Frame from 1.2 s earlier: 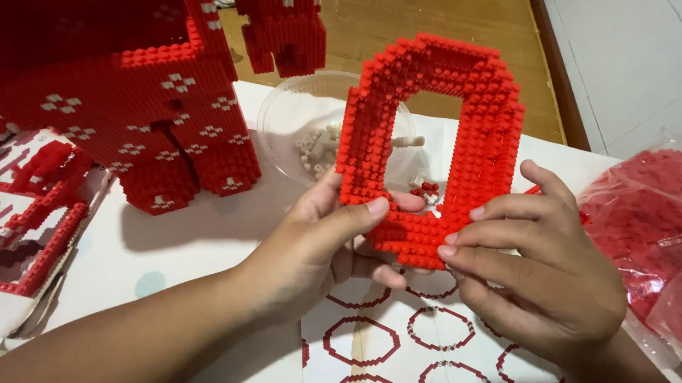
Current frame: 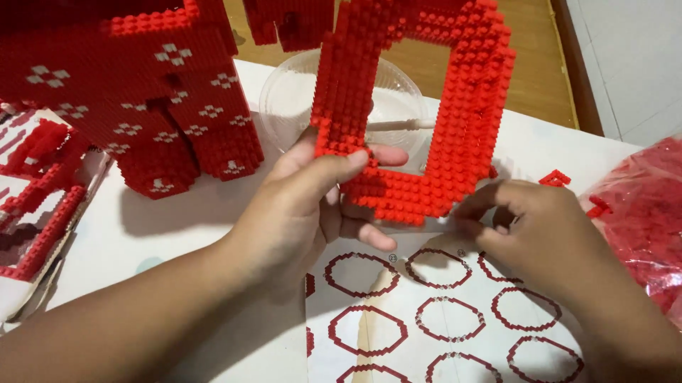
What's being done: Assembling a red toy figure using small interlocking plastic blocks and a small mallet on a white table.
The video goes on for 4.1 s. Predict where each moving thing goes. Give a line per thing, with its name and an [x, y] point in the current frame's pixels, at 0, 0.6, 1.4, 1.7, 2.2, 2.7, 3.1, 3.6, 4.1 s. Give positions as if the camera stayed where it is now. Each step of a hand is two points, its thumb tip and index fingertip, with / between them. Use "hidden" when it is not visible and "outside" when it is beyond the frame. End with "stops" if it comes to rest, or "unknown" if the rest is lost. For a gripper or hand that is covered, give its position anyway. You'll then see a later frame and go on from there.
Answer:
red ring-shaped block assembly: [413, 104] [411, 110] [436, 138] [438, 139] [435, 144] [434, 147] [435, 145] [435, 152] [437, 154]
left hand: [363, 156]/[376, 150] [359, 154]/[374, 154] [391, 189]/[398, 162] [391, 192]/[398, 161] [387, 190]/[399, 174] [388, 194]/[402, 180] [388, 195]/[403, 183] [392, 196]/[411, 194] [395, 200]/[411, 194]
right hand: [469, 230]/[457, 219] [458, 226]/[454, 214] [466, 255]/[462, 244] [465, 259]/[462, 250] [468, 269]/[465, 254] [464, 271]/[462, 253] [457, 257]/[474, 230] [458, 267]/[465, 257] [460, 267]/[468, 270]

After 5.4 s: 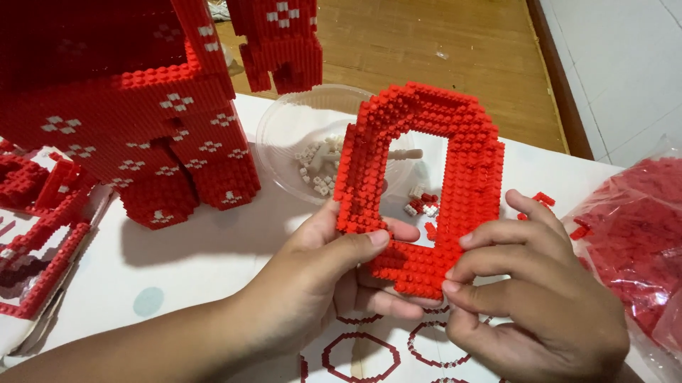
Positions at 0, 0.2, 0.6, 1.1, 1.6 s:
red ring-shaped block assembly: [420, 188] [422, 185] [442, 199] [476, 258] [473, 271]
left hand: [386, 234]/[400, 225] [386, 233]/[394, 220] [382, 221]/[430, 239] [377, 235]/[419, 272] [416, 318]/[433, 266]
right hand: [450, 291]/[457, 298] [450, 287]/[449, 301] [462, 309]/[471, 280] [501, 343]/[509, 327] [437, 332]/[469, 296]

